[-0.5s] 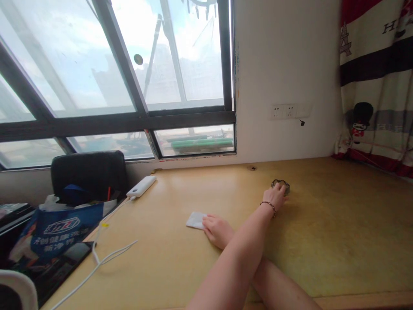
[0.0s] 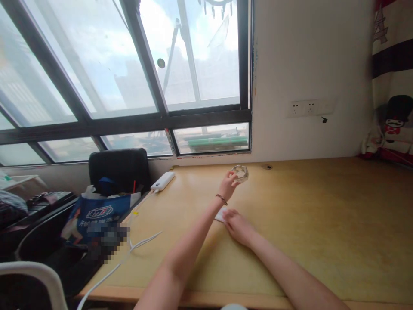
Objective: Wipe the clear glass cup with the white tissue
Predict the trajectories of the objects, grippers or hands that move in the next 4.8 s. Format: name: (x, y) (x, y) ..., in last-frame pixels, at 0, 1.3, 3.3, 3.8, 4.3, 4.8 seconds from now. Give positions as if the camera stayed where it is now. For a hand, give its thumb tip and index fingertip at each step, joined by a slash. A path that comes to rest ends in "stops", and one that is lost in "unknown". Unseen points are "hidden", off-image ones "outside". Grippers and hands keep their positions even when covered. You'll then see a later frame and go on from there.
white tissue: (221, 215) (215, 216) (181, 213) stops
clear glass cup: (240, 174) (193, 186) stops
left hand: (240, 183)/(240, 179) (196, 190)/(197, 184) (190, 222)/(195, 217) (197, 219)/(200, 212) (241, 201)/(241, 212) (239, 204)/(239, 211)

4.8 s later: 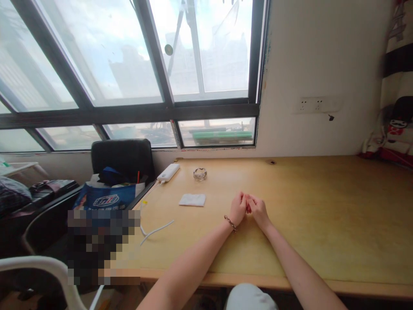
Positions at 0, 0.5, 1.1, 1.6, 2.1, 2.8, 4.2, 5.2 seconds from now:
white tissue: (192, 200) (192, 200) (192, 200) (192, 200) (192, 200) (251, 192) (247, 190) (254, 190)
left hand: (248, 195)/(247, 202) (246, 194)/(245, 201) (246, 195)/(246, 204) (246, 197)/(247, 199) (244, 197)/(244, 198) (246, 203)/(249, 193) (250, 196)/(249, 199) (242, 191)/(244, 192)
right hand: (248, 197)/(247, 207) (247, 196)/(247, 206) (247, 197)/(246, 204) (245, 199)/(246, 212) (246, 199)/(245, 210) (250, 196)/(247, 206) (254, 195)/(251, 193) (266, 190)/(268, 190)

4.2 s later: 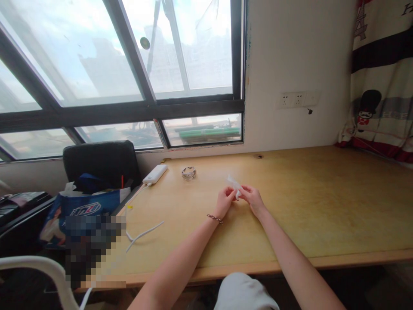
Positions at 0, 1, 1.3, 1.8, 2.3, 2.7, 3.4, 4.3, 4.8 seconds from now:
white tissue: (235, 185) (242, 184) (240, 188) (240, 187) (240, 188) (234, 188) (243, 186) (243, 191) (247, 192)
clear glass cup: (188, 173) (188, 173) (188, 173) (188, 173) (188, 173) (188, 173) (188, 173) (220, 176) (240, 185)
left hand: (238, 190)/(237, 193) (230, 186)/(232, 187) (233, 189)/(233, 182) (235, 191)/(233, 182) (231, 188)/(230, 183) (222, 181)/(232, 181) (208, 180)/(208, 178) (223, 184)/(222, 181) (240, 196)/(234, 182)
right hand: (241, 189)/(239, 187) (253, 183)/(254, 183) (254, 185)/(254, 185) (245, 186)/(245, 183) (247, 186)/(247, 182) (241, 194)/(232, 192) (249, 185)/(248, 188) (249, 184)/(246, 186) (247, 186)/(244, 188)

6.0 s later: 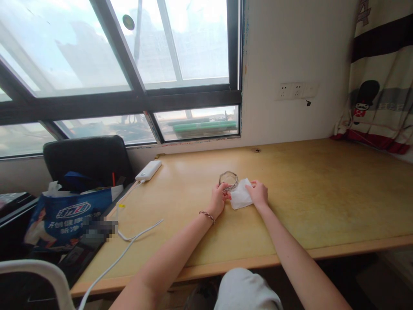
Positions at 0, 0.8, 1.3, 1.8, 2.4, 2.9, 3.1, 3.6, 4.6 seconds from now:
white tissue: (241, 195) (245, 186) (242, 185) (241, 187) (242, 187) (238, 195) (242, 191) (242, 191) (242, 195)
clear glass cup: (228, 182) (226, 181) (231, 180) (235, 182) (238, 186) (237, 191) (240, 185) stops
left hand: (227, 184)/(227, 184) (225, 183)/(225, 185) (234, 185)/(229, 184) (241, 192)/(232, 185) (242, 194)/(236, 188) (233, 186)/(234, 189) (240, 192)/(238, 181) (236, 187)/(240, 183) (230, 182)/(238, 183)
right hand: (247, 185)/(249, 184) (253, 176)/(251, 179) (247, 177)/(241, 178) (238, 182)/(234, 185) (241, 184)/(242, 186) (239, 186)/(238, 186) (245, 183)/(243, 187) (245, 180)/(244, 188) (242, 182)/(245, 188)

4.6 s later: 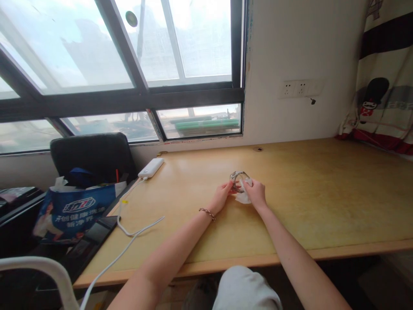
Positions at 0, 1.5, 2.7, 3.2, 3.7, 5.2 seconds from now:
white tissue: (243, 194) (243, 193) (239, 187) (235, 188) (234, 188) (230, 181)
left hand: (232, 181)/(239, 182) (239, 191)/(239, 194) (240, 188)/(240, 199) (231, 186)/(230, 194) (233, 188)/(234, 186) (241, 192)/(244, 183)

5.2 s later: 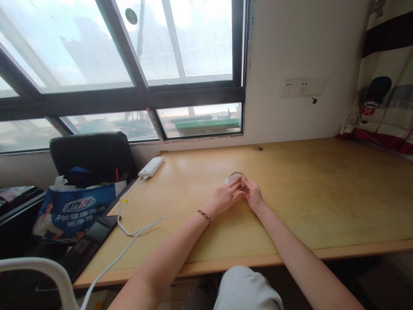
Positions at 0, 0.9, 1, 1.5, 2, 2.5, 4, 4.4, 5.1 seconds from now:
white tissue: (231, 181) (228, 178) (228, 176) (235, 189) (236, 186) (227, 181) (233, 177) (230, 177) (243, 183)
left hand: (242, 192)/(245, 182) (240, 192)/(240, 177) (240, 193)/(240, 176) (232, 180)/(241, 186) (233, 182)/(239, 182) (235, 183)/(235, 177) (236, 187)/(236, 174) (236, 189)/(239, 175) (248, 203)/(251, 185)
right hand: (245, 179)/(241, 181) (247, 178)/(242, 181) (247, 177)/(242, 181) (247, 187)/(244, 177) (243, 181)/(245, 177) (247, 177)/(242, 176) (254, 175)/(250, 175) (247, 178)/(245, 180) (252, 177)/(247, 177)

